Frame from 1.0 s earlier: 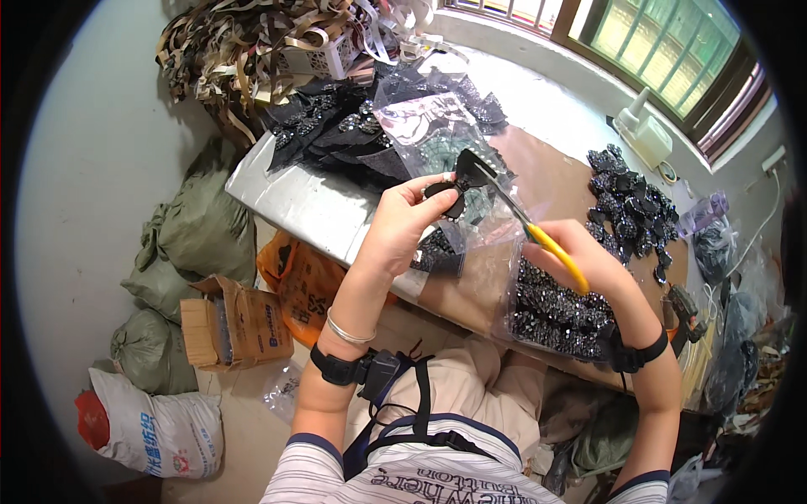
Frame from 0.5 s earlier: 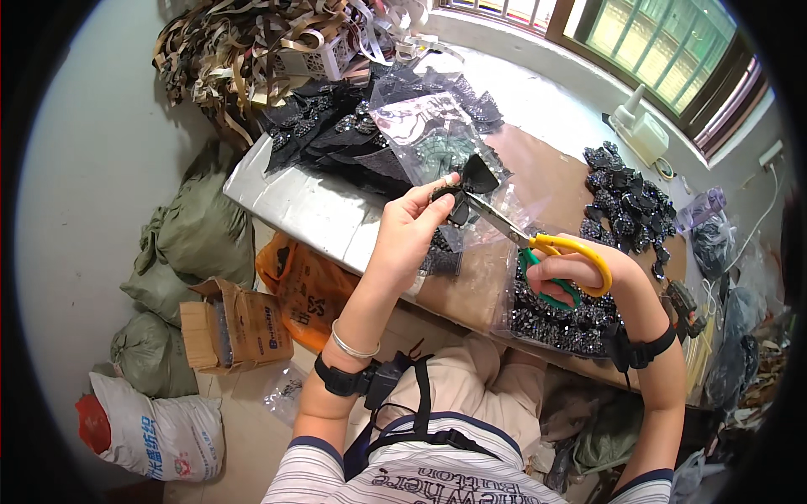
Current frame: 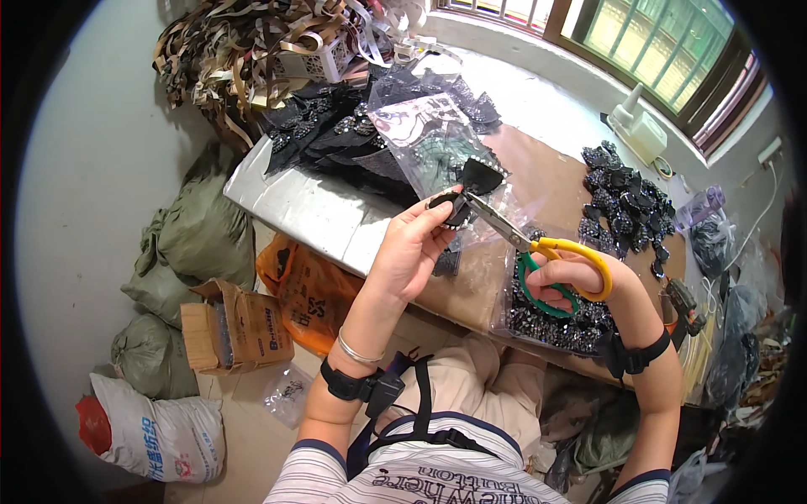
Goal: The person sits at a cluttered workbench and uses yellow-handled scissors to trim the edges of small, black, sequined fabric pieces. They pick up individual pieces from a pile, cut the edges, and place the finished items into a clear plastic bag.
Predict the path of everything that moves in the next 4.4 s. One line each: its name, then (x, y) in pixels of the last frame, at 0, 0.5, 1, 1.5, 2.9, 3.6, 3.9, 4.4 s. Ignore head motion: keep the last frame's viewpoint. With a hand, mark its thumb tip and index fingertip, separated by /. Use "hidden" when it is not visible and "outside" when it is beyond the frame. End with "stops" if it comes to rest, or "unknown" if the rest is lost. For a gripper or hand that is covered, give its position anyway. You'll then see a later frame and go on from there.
yellow and green scissors: (530, 248) (526, 252) (534, 246) (611, 324) (633, 322) (624, 312) (607, 318) (588, 320)
black sequined bow: (465, 193) (468, 195) (477, 193) (593, 141) hidden hidden hidden hidden
black sequined bow: hidden hidden hidden hidden (590, 341) (581, 349) (571, 348) (570, 349)
left hand: (446, 204)/(456, 188) (455, 216)/(460, 191) (465, 211)/(468, 187) (590, 159)/(570, 132) (593, 342)/(606, 305) (574, 335)/(597, 318) (570, 333)/(585, 325) (565, 325)/(571, 323)
right hand: (534, 280)/(539, 296) (534, 286)/(547, 301) (533, 278)/(552, 294) (597, 350)/(595, 368) (607, 335)/(603, 317) (594, 335)/(592, 317) (579, 342)/(582, 321) (572, 345)/(574, 334)

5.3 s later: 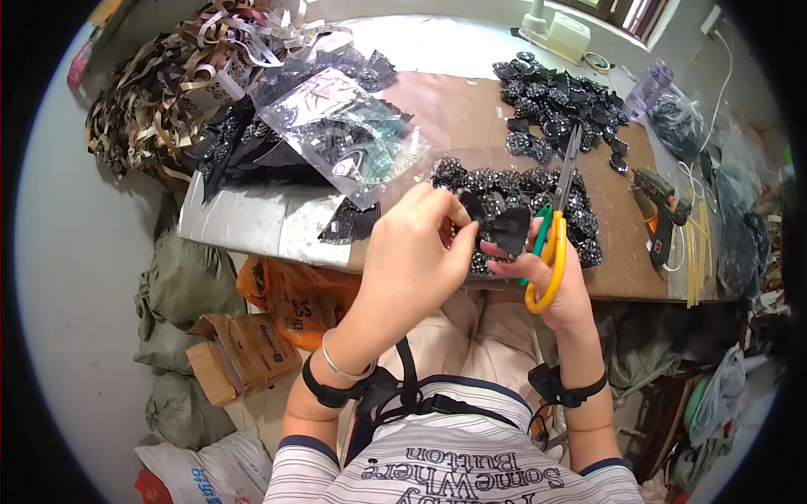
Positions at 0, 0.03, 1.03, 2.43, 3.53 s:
yellow and green scissors: (559, 212) (559, 208) (564, 178) (591, 184) (409, 63)
black sequined bow: (492, 227) (493, 229) (490, 238) (463, 212) (386, 227)
left hand: (463, 224)/(449, 222) (466, 230)/(452, 228) (454, 235)/(442, 230) (445, 229)/(437, 228) (370, 217)/(389, 202)
right hand: (506, 259)/(526, 232) (506, 255)/(528, 229) (515, 247)/(536, 215) (538, 217)/(553, 204) (409, 102)/(409, 88)

